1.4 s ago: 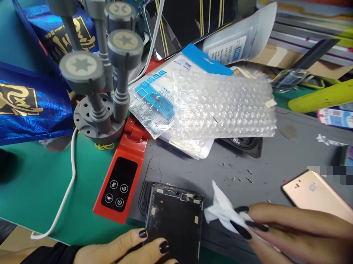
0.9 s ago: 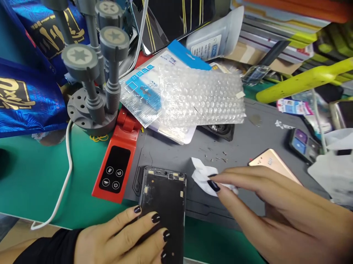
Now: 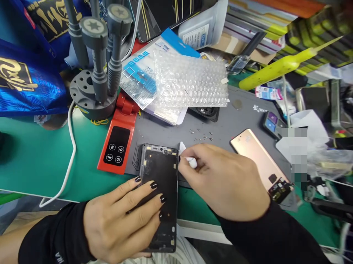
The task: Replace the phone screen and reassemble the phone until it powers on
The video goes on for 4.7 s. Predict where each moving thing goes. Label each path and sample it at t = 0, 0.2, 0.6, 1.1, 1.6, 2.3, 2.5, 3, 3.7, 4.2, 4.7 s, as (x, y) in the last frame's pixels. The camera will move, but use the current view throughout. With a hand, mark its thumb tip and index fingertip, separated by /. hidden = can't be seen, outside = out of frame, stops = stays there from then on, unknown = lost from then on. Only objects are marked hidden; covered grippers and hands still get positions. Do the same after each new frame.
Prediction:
white cleaning wipe: (187, 156) (191, 177) (142, 191) (145, 200) (142, 177) (161, 139) (153, 148) (149, 145) (158, 146) hidden hidden
black phone body without screen: (158, 197) (156, 199) (152, 210) (145, 209) (143, 216) (145, 209) (147, 209) (152, 206) (156, 202) (155, 206) (178, 237)
left hand: (155, 251)/(156, 218) (153, 251)/(154, 217) (147, 241)/(154, 224) (147, 236)/(152, 224) (147, 241)/(151, 226) (150, 253)/(151, 227) (149, 251)/(151, 226) (147, 247)/(151, 225) (151, 248)/(151, 225) (151, 258)/(152, 227) (181, 263)/(172, 227)
right hand: (188, 156)/(185, 162) (202, 176)/(198, 184) (148, 177)/(145, 187) (151, 192)/(144, 194) (139, 162)/(138, 163) (170, 132)/(170, 136) (156, 144)/(151, 150) (151, 146)/(155, 150) (162, 143)/(157, 150) (158, 136)/(160, 143) unknown

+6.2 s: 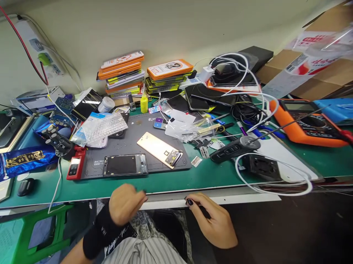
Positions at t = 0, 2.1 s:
left hand: (142, 195)/(145, 193) (139, 225)/(144, 228)
right hand: (192, 202)/(187, 204) (141, 222)/(138, 218)

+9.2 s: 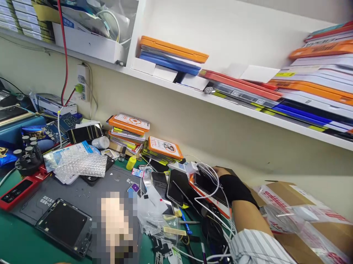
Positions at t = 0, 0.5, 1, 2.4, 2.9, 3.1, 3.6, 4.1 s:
red tape roll with blue core: hidden (232, 151) outside outside outside outside outside outside

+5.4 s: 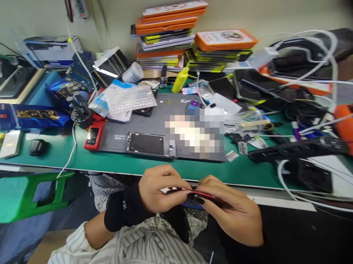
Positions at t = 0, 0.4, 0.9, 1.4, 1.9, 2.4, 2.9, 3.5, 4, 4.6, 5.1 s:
red tape roll with blue core: (193, 199) (177, 195) (182, 195) (177, 189) (176, 197) (183, 239) (173, 227) (221, 177) (193, 170) (163, 162) (161, 163)
left hand: (192, 192)/(192, 191) (176, 188)/(175, 190) (178, 199)/(172, 190) (179, 186)/(167, 180) (175, 188)/(173, 180) (180, 223)/(182, 224) (166, 213)/(163, 209) (135, 153)/(135, 133) (138, 156)/(134, 132) (129, 163)/(128, 151) (129, 163)/(128, 151)
right hand: (195, 194)/(190, 194) (184, 192)/(179, 193) (192, 181)/(186, 182) (181, 183)/(179, 179) (184, 183)/(173, 178) (187, 252)/(161, 213) (180, 226)/(175, 238) (212, 150)/(214, 165) unknown

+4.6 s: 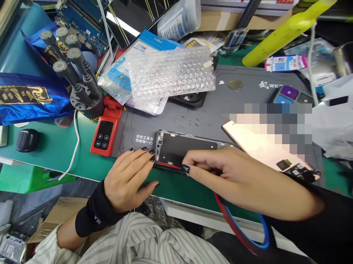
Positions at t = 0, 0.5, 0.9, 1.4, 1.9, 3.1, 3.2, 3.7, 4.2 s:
red tape roll with blue core: (242, 220) (232, 215) (231, 212) (230, 212) (230, 212) (244, 217) (239, 217) (232, 214) (232, 212)

